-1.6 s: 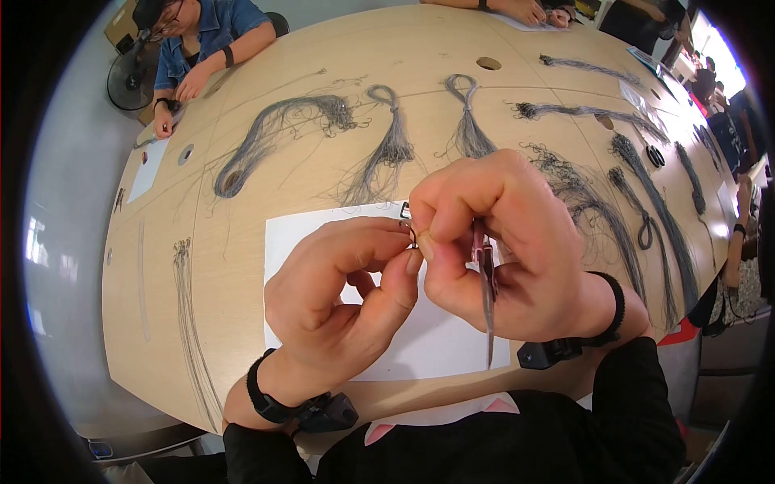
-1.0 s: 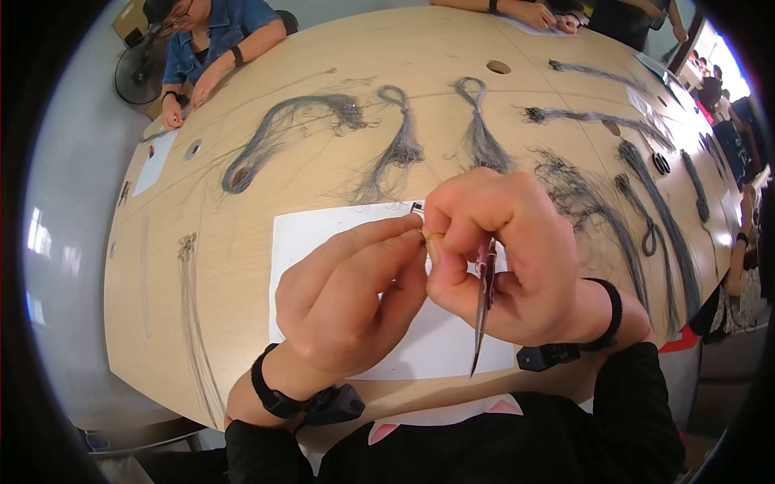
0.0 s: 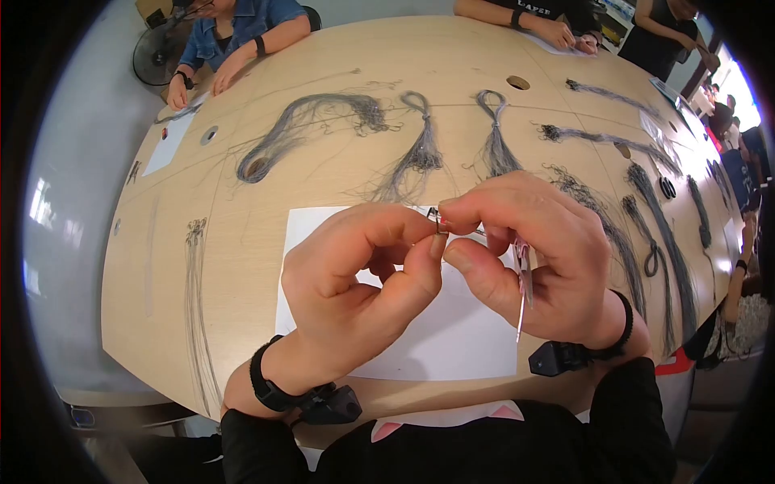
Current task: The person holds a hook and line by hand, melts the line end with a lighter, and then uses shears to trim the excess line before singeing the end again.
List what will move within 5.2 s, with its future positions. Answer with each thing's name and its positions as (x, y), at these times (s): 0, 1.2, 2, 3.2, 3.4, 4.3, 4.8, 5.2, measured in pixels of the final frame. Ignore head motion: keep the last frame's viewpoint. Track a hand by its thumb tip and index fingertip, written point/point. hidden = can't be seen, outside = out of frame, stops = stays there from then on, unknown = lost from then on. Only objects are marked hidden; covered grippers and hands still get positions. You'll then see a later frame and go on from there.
fishing hook with line: (437, 224) (407, 201) (390, 192) (408, 204) (417, 207) (438, 220) stops
pink thread shears: (523, 273) (471, 189) (461, 189) stops
white and red lighter with black top: (455, 225) (455, 225) (472, 163) (488, 212) (485, 231) (477, 247) stops
left hand: (428, 245)/(421, 235) (401, 218)/(396, 208) (385, 210)/(387, 203) (405, 223)/(398, 210) (417, 231)/(408, 212) (427, 244)/(425, 226) stops
right hand: (467, 249)/(463, 217) (478, 199)/(493, 190) (469, 163)/(472, 186) (519, 182)/(455, 241) (531, 173)/(453, 249) (495, 186)/(456, 268) (496, 188)/(449, 267) (484, 199)/(465, 262)

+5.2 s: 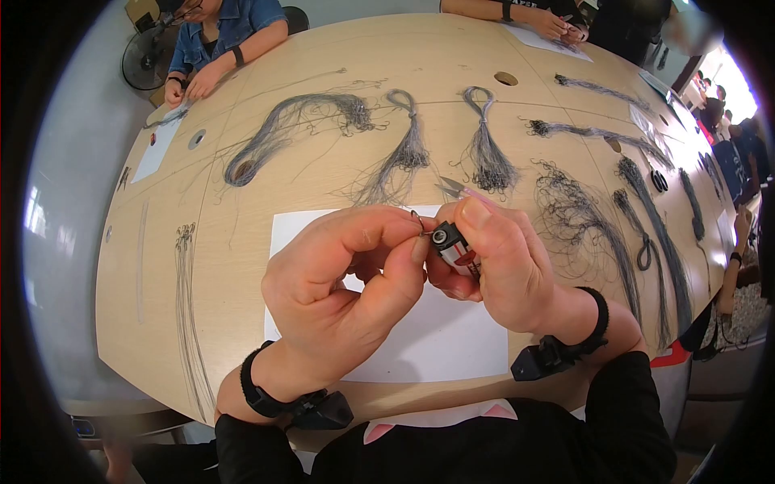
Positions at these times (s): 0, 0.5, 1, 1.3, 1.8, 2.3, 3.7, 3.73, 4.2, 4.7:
fishing hook with line: (420, 223) (420, 223) (420, 224) (420, 223) (418, 219) (439, 233) (445, 231) (446, 232) (422, 210) (382, 187)
white and red lighter with black top: (455, 250) (455, 251) (455, 251) (455, 250) (510, 220) (510, 251) (505, 258) (504, 258) (493, 223) (442, 214)
left hand: (409, 247)/(408, 227) (412, 248)/(409, 229) (415, 250)/(412, 232) (413, 250)/(413, 230) (409, 247)/(403, 233) (427, 259)/(419, 248) (432, 260)/(429, 244) (433, 261)/(430, 245) (416, 241)/(417, 228) (366, 204)/(377, 208)
right hand: (466, 197)/(449, 263) (473, 195)/(435, 267) (474, 192)/(436, 270) (474, 193)/(438, 274) (456, 241)/(446, 211) (442, 259)/(455, 232) (466, 241)/(467, 234) (468, 242)/(469, 237) (460, 233)/(458, 222) (445, 229)/(454, 212)

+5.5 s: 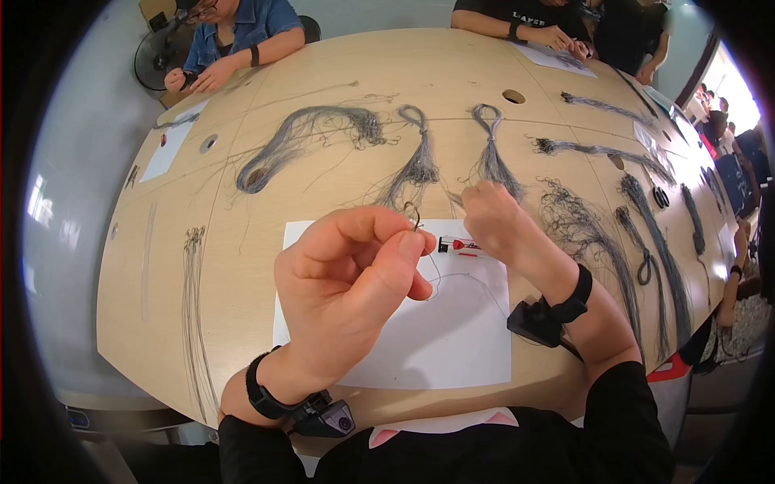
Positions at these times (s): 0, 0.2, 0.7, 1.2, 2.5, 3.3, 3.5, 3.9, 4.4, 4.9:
fishing hook with line: (417, 217) (418, 215) (450, 242) (427, 226) hidden (432, 240) (442, 243) (461, 263) (456, 254) (465, 267)
pink thread shears: (458, 200) (482, 190) (504, 244) (497, 242) (446, 255) (468, 227) (521, 236) (518, 266) (516, 268) (521, 283)
left hand: (408, 246)/(408, 227) (411, 247)/(412, 231) (441, 268)/(439, 257) (415, 250)/(424, 239) (419, 262)/(425, 241) (422, 265)/(430, 246) (431, 272)/(432, 253) (450, 284)/(450, 270) (445, 277)/(444, 266) (452, 280)/(450, 268)
right hand: (478, 213)/(476, 207) (478, 179)/(469, 184) (466, 261)/(468, 244) (472, 303)/(461, 169) (448, 280)/(444, 195) (457, 273)/(453, 191) (481, 269)/(477, 187) (474, 269)/(494, 229) (476, 270)/(491, 227) (470, 272)/(482, 244)

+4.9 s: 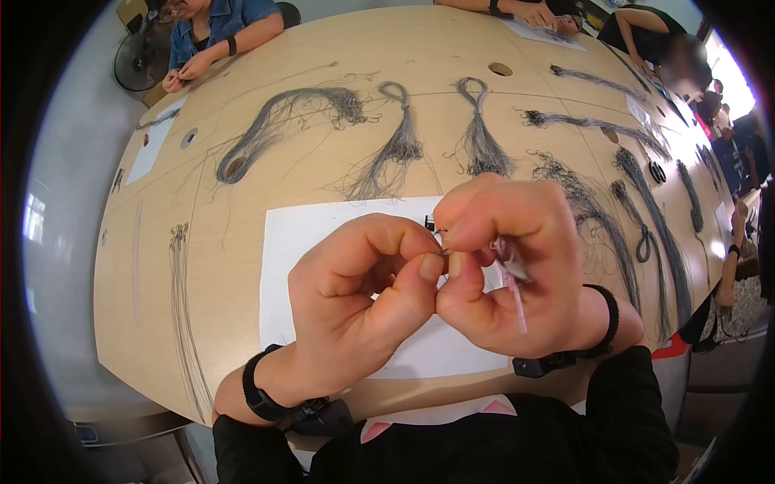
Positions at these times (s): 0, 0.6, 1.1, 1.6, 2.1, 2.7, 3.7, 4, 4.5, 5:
fishing hook with line: (444, 252) (441, 235) (402, 210) (425, 211) (421, 215) (431, 226) (431, 227) (437, 227) (437, 224) (439, 221)
pink thread shears: (511, 269) (507, 260) (504, 213) (445, 233) (548, 206) (520, 194) (529, 203) (523, 199) (528, 201) (529, 206)
left hand: (431, 266)/(428, 253) (425, 262)/(427, 248) (379, 241)/(400, 234) (395, 247)/(412, 230) (396, 245)/(399, 223) (416, 248)/(426, 241) (424, 251)/(429, 238) (425, 254)/(425, 236) (419, 243)/(429, 230) (427, 257)/(430, 236)
right hand: (451, 256)/(460, 224) (457, 250)/(475, 193) (479, 237)/(456, 156) (459, 245)/(428, 129) (474, 249)/(453, 211) (462, 226)/(454, 219) (462, 238)/(456, 224) (463, 234)/(465, 231) (466, 227)/(464, 225) (464, 229)/(474, 232)

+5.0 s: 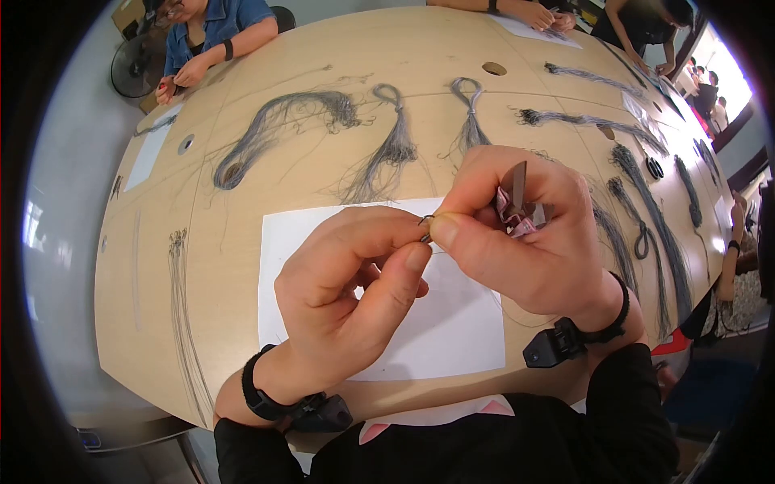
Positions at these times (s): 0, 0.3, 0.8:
left hand: (416, 260)/(419, 240) (410, 254)/(411, 234) (402, 246)/(413, 238)

